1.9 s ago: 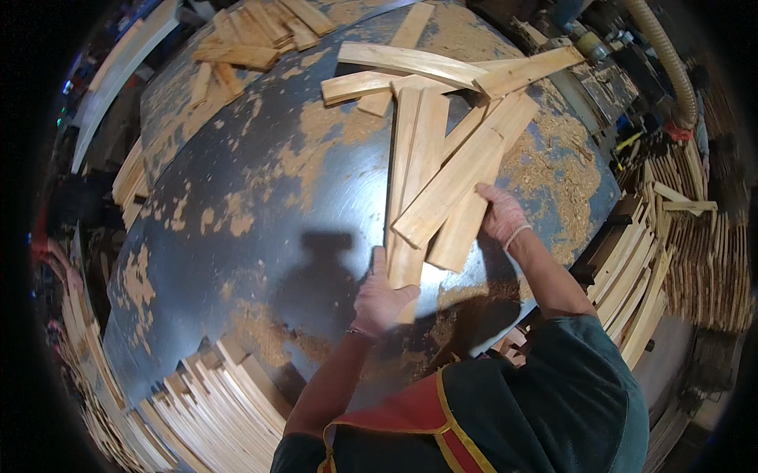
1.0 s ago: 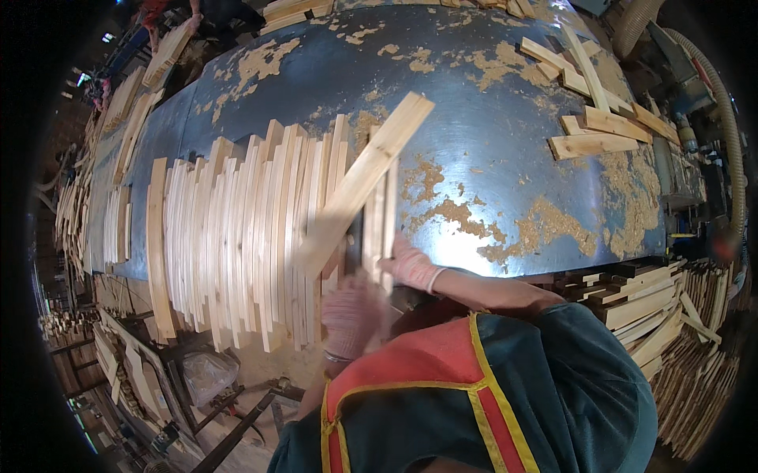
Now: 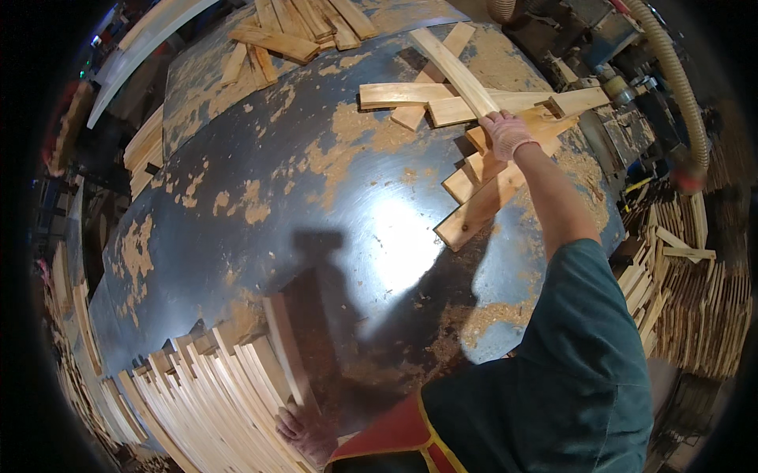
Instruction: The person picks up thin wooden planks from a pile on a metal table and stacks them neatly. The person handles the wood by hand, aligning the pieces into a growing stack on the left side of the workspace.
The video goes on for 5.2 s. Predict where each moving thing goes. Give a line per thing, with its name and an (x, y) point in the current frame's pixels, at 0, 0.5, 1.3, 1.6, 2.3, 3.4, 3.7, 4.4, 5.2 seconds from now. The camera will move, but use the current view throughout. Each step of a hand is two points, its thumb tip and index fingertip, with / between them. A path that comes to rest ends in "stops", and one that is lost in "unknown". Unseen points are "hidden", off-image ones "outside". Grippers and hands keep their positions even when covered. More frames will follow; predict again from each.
bunch of wooden planks: (278, 361) (274, 378) (274, 378) (274, 378) (274, 378) hidden hidden hidden hidden
tan plank with dark knot: (521, 125) (399, 297) (300, 32) (341, 6) hidden hidden hidden hidden hidden
pale curved plank: (454, 73) (454, 73) (454, 73) (452, 104) (467, 213) (448, 248) (448, 248) (345, 407) hidden
yellowish wooden plank: (409, 95) (409, 95) (394, 95) (389, 95) (456, 285) (408, 339) (375, 321) (277, 347) (295, 363)
pale flat plank: (488, 106) (488, 106) (488, 106) (488, 106) (490, 269) (266, 360) (275, 366) hidden hidden
left hand: (311, 413)/(289, 404) (364, 383)/(369, 368) (375, 368)/(355, 346) (363, 364)/(339, 343) (428, 338)/(411, 305) (290, 391)/(289, 372) (367, 357)/(349, 334) (306, 396)/(285, 368) (325, 405)/(289, 374)
right hand: (495, 148)/(483, 125) (408, 348)/(377, 338) (344, 109)/(353, 90) (405, 82)/(418, 69) (476, 307)/(502, 271) (515, 317)/(507, 303) (408, 262)/(395, 256) (343, 392)/(340, 357) (298, 378)/(286, 360)

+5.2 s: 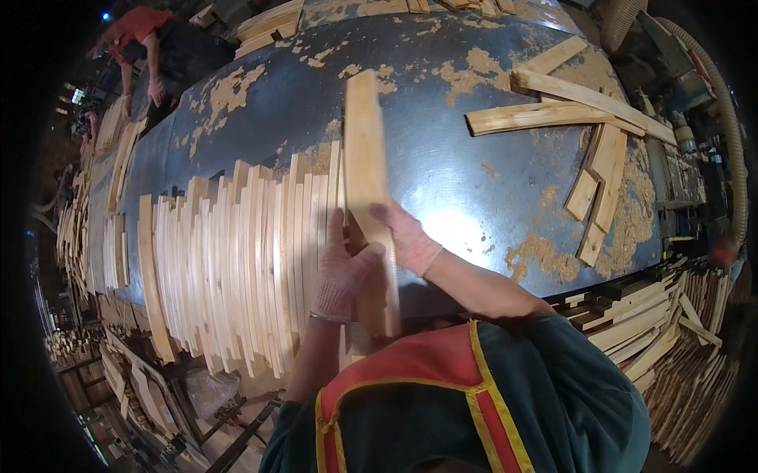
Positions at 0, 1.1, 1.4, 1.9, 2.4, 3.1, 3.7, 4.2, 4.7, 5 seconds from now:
yellowish wooden plank: (371, 201) (623, 263) (636, 331) hidden hidden hidden hidden hidden hidden hidden
orange-tinted knotty plank: (539, 116) (539, 116) (539, 116) (539, 116) (539, 116) (539, 116) (497, 155) outside hidden hidden
long curved plank: (596, 102) (596, 102) (596, 102) (514, 92) (447, 144) (341, 238) hidden hidden hidden hidden
light wooden plank: hidden (485, 72) (485, 72) (460, 65) (472, 154) (355, 240) hidden hidden hidden hidden
wide pale plank: hidden hidden hidden hidden (571, 98) (571, 98) (571, 98) (571, 98) (537, 184) (514, 241)
pale rough plank: hidden hidden hidden hidden hidden hidden (573, 102) (569, 115) (553, 190) (543, 209)
left hand: (380, 251)/(353, 216) (379, 240)/(377, 209) (409, 202)/(413, 168) (412, 241)/(404, 207) (459, 211)/(456, 189) (364, 335)/(343, 301) (410, 236)/(391, 207) (400, 246)/(383, 218) (400, 236)/(385, 207) (417, 263)/(406, 227)
right hand: (374, 206)/(359, 201) (613, 279)/(618, 273) (663, 302)/(681, 294) (544, 120)/(545, 87) (476, 177)/(455, 170) (359, 302)/(366, 281) (522, 207)/(530, 190) (552, 85)/(564, 75) (527, 186)/(543, 163) (525, 212)/(557, 210)

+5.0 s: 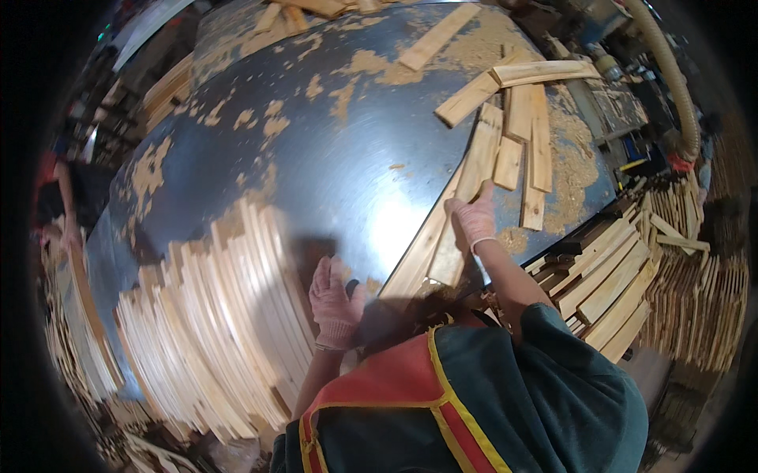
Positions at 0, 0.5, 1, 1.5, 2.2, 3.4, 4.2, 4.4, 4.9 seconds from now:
wide pale plank: (417, 251) (417, 251) (405, 250) (298, 44) (277, 23) (277, 23) hidden hidden hidden
pale rough plank: (469, 192) (295, 345) (288, 296) hidden hidden hidden hidden hidden hidden
tan knotty plank: (476, 95) (476, 95) (476, 95) (463, 115) (367, 159) (255, 231) (308, 307) (308, 307) (317, 306)
golden wooden plank: hidden hidden hidden hidden (397, 197) (304, 243) (305, 236) (324, 247) (346, 270)
left hand: (357, 288)/(333, 259) (288, 358)/(277, 347) (318, 340)/(279, 310) (295, 80)/(285, 79) (370, 243)/(364, 209) (315, 305)/(308, 287) (354, 304)/(340, 285) (381, 311)/(366, 279) (352, 362)/(341, 343)
right hand: (449, 202)/(485, 187) (367, 300)/(328, 280) (413, 253)/(393, 242) (461, 119)/(482, 116) (404, 162)/(393, 122) (334, 293)/(327, 280) (325, 244)/(332, 235) (336, 235)/(337, 217) (341, 267)/(339, 251)

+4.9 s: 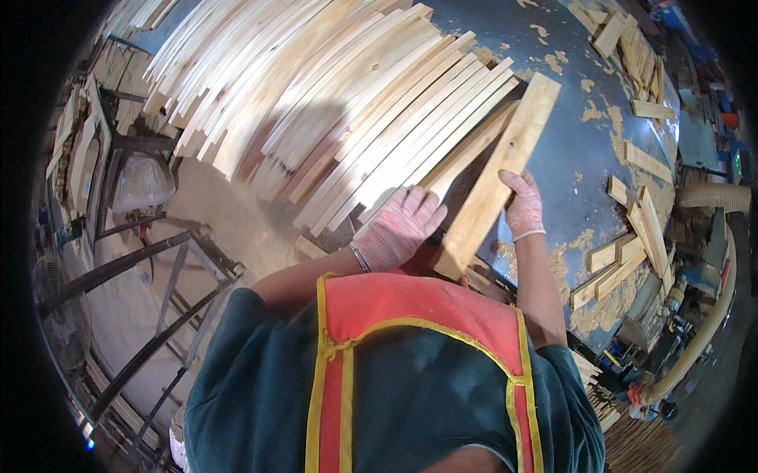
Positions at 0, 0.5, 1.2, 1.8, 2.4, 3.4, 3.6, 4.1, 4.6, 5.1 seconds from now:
golden wooden plank: (497, 177) (483, 162) (484, 128) (493, 175) (480, 156) (443, 92) (407, 70) (402, 70) (372, 62) (410, 29)
plank with dark stain: hidden hidden hidden hidden hidden hidden hidden hidden outside (548, 74)
left hand: (423, 229)/(442, 208) (437, 238)/(445, 216) (426, 229)/(416, 181) (299, 191)/(313, 198) (338, 150)/(337, 138) (178, 109)/(194, 108) (160, 89)/(176, 89) (179, 40)/(189, 42) (200, 53)/(197, 40) (346, 101)/(345, 71)
right hand: (505, 172)/(506, 163) (465, 172)/(468, 181) (466, 173)/(461, 164) (482, 183)/(480, 177) (457, 174)/(458, 164) (419, 121)/(418, 118) (387, 90)/(390, 84) (380, 94)/(379, 96) (338, 62)/(371, 73) (485, 48)/(506, 34)

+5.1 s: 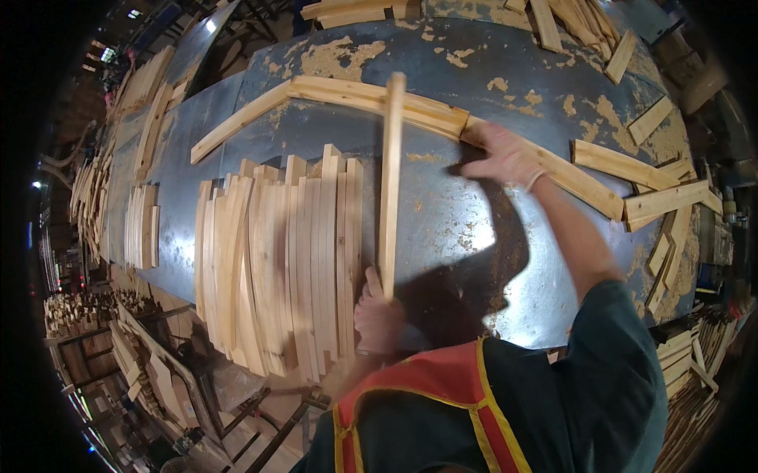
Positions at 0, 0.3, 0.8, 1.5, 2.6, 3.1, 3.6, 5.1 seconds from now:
golden wooden plank: (391, 187) (380, 197) (340, 229) (424, 205) (340, 226) (612, 282) hidden hidden
plank with dark stain: (545, 168) (534, 194) (402, 249) (356, 271) hidden hidden hidden hidden
tan wooden plank: (624, 167) (624, 167) (624, 167) (624, 167) (378, 269) (394, 260) (394, 260) hidden
left hand: (390, 298)/(369, 269) (372, 299)/(358, 280) (342, 312)/(345, 292) (436, 303)/(411, 250) (358, 325)/(354, 293) (474, 319)/(477, 277) (538, 303)/(542, 275) (353, 249)/(325, 250)
right hand: (473, 175)/(477, 132) (536, 212)/(543, 176) (402, 241)/(416, 223) (424, 265)/(406, 250) (378, 272)/(383, 267) (587, 292)/(577, 288) (671, 355)/(677, 358) (380, 235)/(394, 216)

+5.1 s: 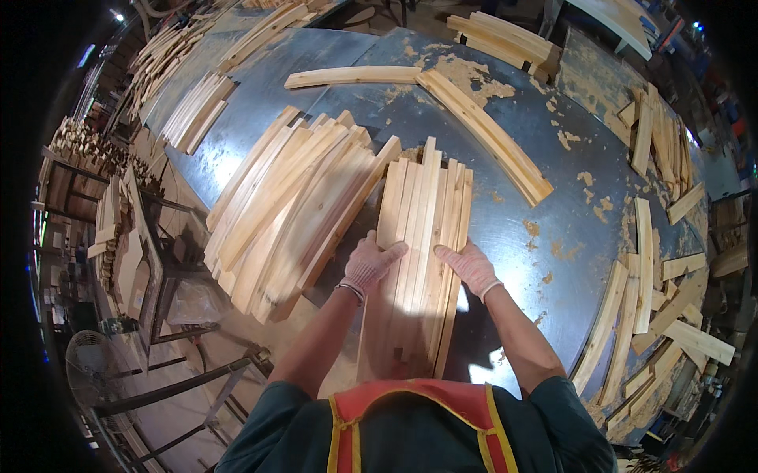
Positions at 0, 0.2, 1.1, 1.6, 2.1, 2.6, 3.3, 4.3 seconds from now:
bundle of aligned planks: (418, 263) (442, 217) (392, 269) (369, 256) stops
straight tan plank: hidden hidden (614, 311) (639, 291) (566, 291) (482, 285) (424, 269) (400, 259)
straight pale plank: (644, 263) (644, 263) (644, 263) (644, 263) (618, 250) (541, 280) (451, 293) hidden
long knotty plank: (599, 329) (599, 329) (599, 329) (599, 329) (599, 329) (599, 329) (542, 343) (418, 277)
pair of long pale planks: hidden hidden hidden (663, 329) (663, 329) (663, 329) (663, 329) (559, 233)
left hand: (404, 248)/(371, 234) (423, 217)/(391, 185) (332, 309)/(336, 280) (457, 360)/(475, 327) (519, 324)/(516, 324) (433, 354)/(424, 333) (394, 327)/(394, 292) (442, 333)/(441, 295)
right hand: (437, 249)/(450, 239) (466, 219)/(478, 197) (405, 304)/(416, 288) (596, 297)/(618, 292) (577, 261)/(599, 249) (493, 316)/(518, 287) (530, 359)/(554, 334) (579, 259)/(586, 209)

